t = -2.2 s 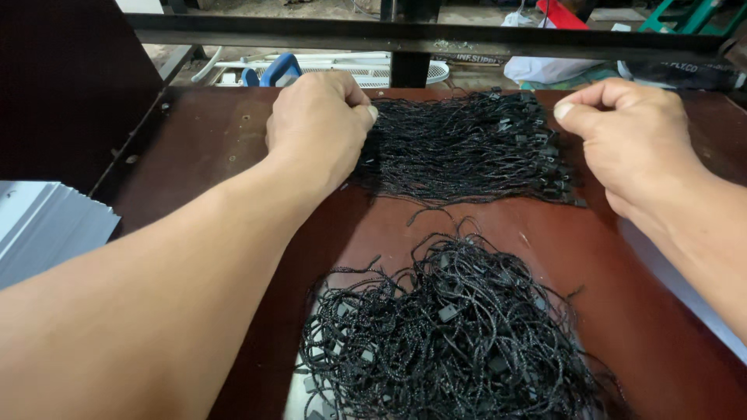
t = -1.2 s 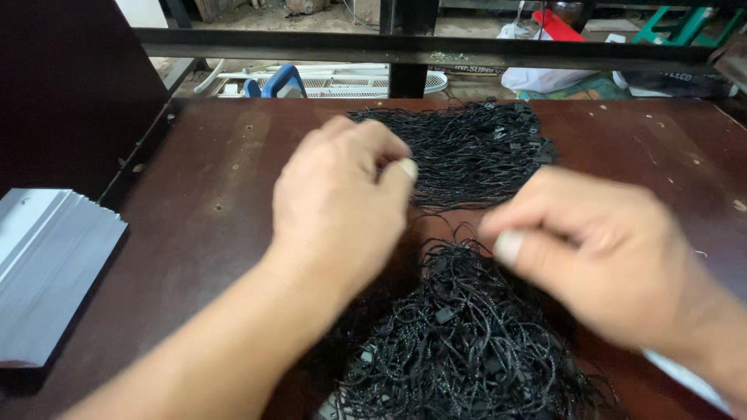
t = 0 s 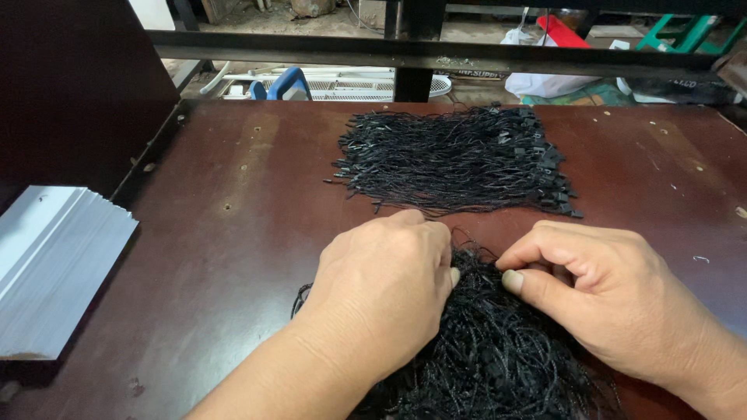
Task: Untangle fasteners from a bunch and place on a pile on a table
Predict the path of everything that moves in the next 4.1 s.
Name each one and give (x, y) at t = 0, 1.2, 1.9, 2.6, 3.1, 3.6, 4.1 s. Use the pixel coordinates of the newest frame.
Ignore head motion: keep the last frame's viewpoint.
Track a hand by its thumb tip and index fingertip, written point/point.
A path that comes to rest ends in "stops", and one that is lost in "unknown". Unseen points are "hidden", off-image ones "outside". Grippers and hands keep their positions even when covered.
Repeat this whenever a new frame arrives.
black string tag fastener: (490, 268) (500, 244) (527, 187) (485, 182) (477, 128) (464, 135) hidden
left hand: (451, 272)/(430, 274) (452, 216)/(452, 182) (434, 188)/(428, 219) (373, 167)/(359, 212) (368, 122)/(363, 143) (372, 131)/(377, 138) (433, 220)/(409, 243)
right hand: (509, 278)/(500, 278) (541, 225)/(542, 230) (638, 181)/(651, 175) (597, 183)/(605, 169) (582, 133)/(583, 120) (549, 136)/(545, 130) (529, 242)/(507, 233)

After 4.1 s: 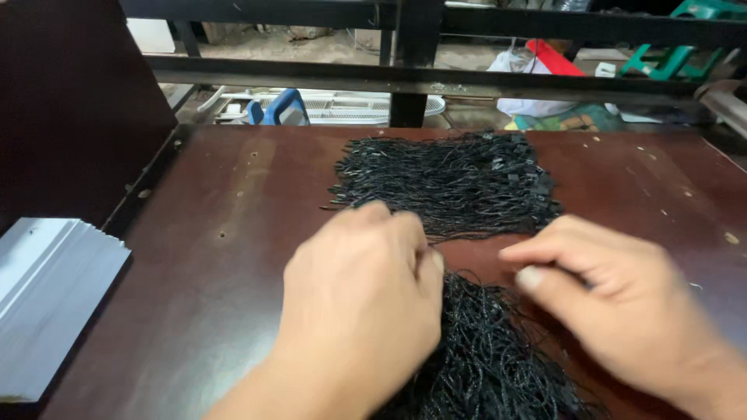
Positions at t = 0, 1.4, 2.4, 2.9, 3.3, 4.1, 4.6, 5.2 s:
black string tag fastener: hidden (485, 308) (527, 296) (536, 303) (525, 296) (522, 315) (550, 329) (537, 316)
left hand: (429, 253)/(405, 276) (440, 295)/(420, 308) (547, 305)/(515, 293) (527, 296)/(507, 319) (530, 327)/(530, 321) (496, 307)/(495, 338) (556, 327)/(515, 356) (509, 297)/(484, 315)
right hand: (525, 275)/(503, 265) (510, 313)/(522, 334) (520, 295)/(516, 280) (512, 288)/(529, 276) (515, 302)/(526, 291) (532, 318)/(537, 309) (535, 338)/(557, 333) (531, 307)/(527, 304)

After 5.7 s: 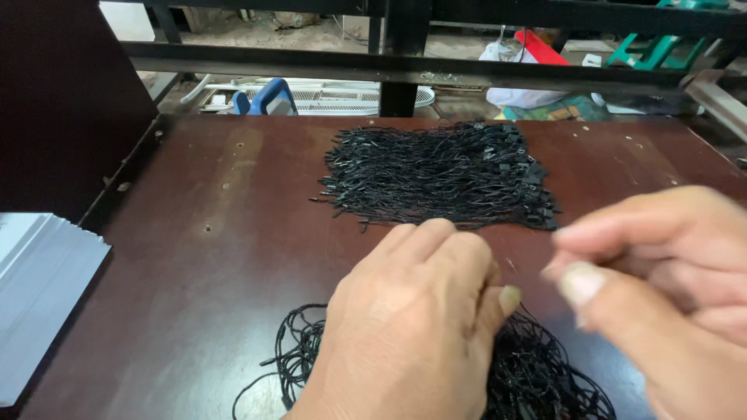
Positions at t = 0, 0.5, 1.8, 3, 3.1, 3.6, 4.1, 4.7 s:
black string tag fastener: (535, 286) (531, 269) (482, 155) hidden hidden hidden hidden hidden
left hand: (508, 294)/(469, 303) (538, 258)/(528, 253) (368, 158)/(361, 192) (407, 218)/(396, 237) (387, 256)/(392, 272) (341, 248)/(357, 248) (395, 274)/(373, 282) (391, 244)/(380, 258)
right hand: (561, 271)/(566, 237) (514, 291)/(515, 278) (587, 146)/(592, 145) (527, 275)/(515, 267) (511, 311)/(503, 307) (523, 286)/(511, 288) stops

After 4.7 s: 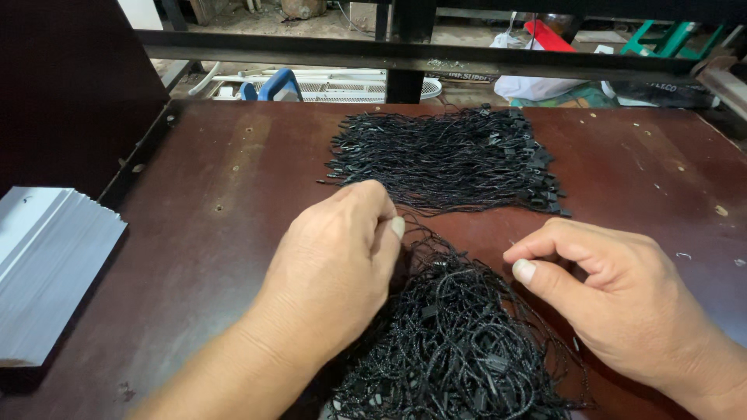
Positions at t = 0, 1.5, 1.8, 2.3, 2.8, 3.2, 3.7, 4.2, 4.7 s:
black string tag fastener: (423, 231) (441, 235) (440, 227) (530, 147) (501, 189) (480, 143) (454, 130) hidden hidden
left hand: (394, 223)/(383, 236) (441, 214)/(432, 207) (384, 209)/(423, 191) (436, 201)/(450, 218) (385, 189)/(383, 225) (374, 141)/(372, 167) (372, 125)/(367, 137) (369, 140)/(370, 136) (466, 267)/(439, 262)
right hand: (523, 266)/(512, 267) (434, 254)/(442, 232) (474, 204)/(459, 204) (651, 93)/(649, 86) (625, 176)/(619, 178) (583, 145)/(578, 143) (532, 127)/(534, 126) (588, 144)/(574, 127) (522, 307)/(505, 279)

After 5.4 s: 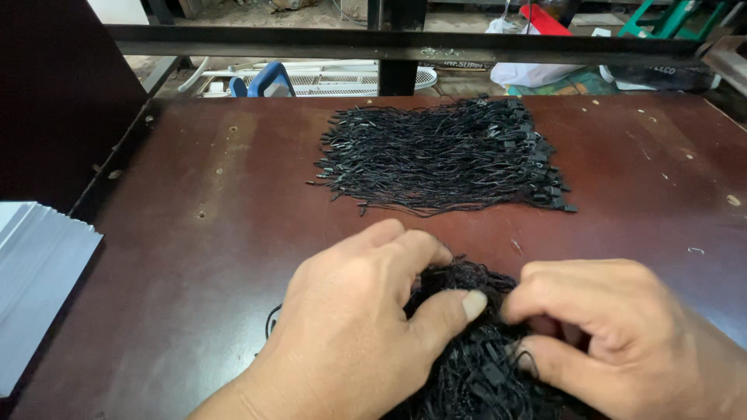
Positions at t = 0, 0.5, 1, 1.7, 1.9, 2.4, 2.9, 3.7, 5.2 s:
black string tag fastener: hidden hidden (507, 300) (517, 308) (522, 307) (517, 306) (512, 290) (531, 295) (587, 311)
left hand: (473, 297)/(441, 274) (498, 321)/(438, 319) (450, 313)/(430, 319) (538, 332)/(523, 275) (513, 318)/(495, 314) (497, 313)/(487, 325) (496, 296)/(481, 306) (491, 320)/(489, 334) (543, 304)/(534, 302)
right hand: (510, 343)/(517, 334) (526, 328)/(521, 312) (530, 298)/(522, 300) (524, 308)/(510, 305) (529, 320)/(525, 302) (529, 307)/(518, 295) (545, 271)/(551, 244) (569, 273)/(565, 259) (615, 320)/(591, 274)

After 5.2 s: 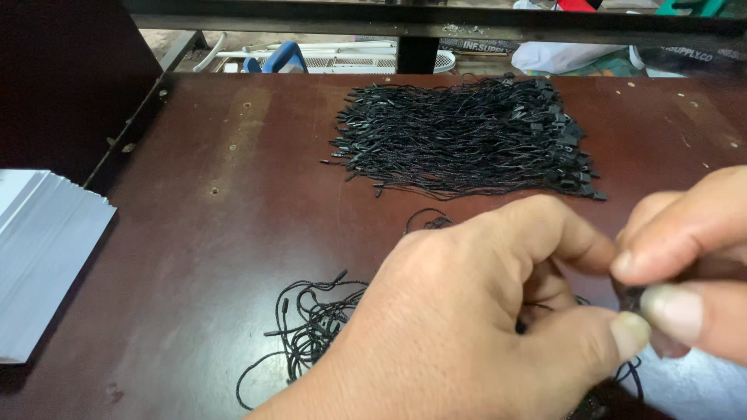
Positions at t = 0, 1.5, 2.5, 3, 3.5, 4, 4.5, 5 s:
black string tag fastener: (630, 299) (540, 185) (469, 102) hidden hidden hidden hidden hidden
black string tag fastener: hidden hidden hidden hidden hidden (517, 274) (573, 294) (578, 263)
left hand: (588, 287)/(572, 286) (410, 189)/(401, 234) (362, 100)/(364, 107) (356, 110)/(360, 94) (458, 276)/(431, 281) (460, 265)/(447, 258) (570, 308)/(564, 299) (498, 290)/(510, 300)
right hand: (656, 311)/(632, 261) (665, 176)/(681, 161) (567, 107)/(564, 106) (612, 102)/(603, 82) (534, 286)/(546, 305) (550, 279)/(524, 260) (600, 312)/(598, 286) (661, 256)/(647, 220)

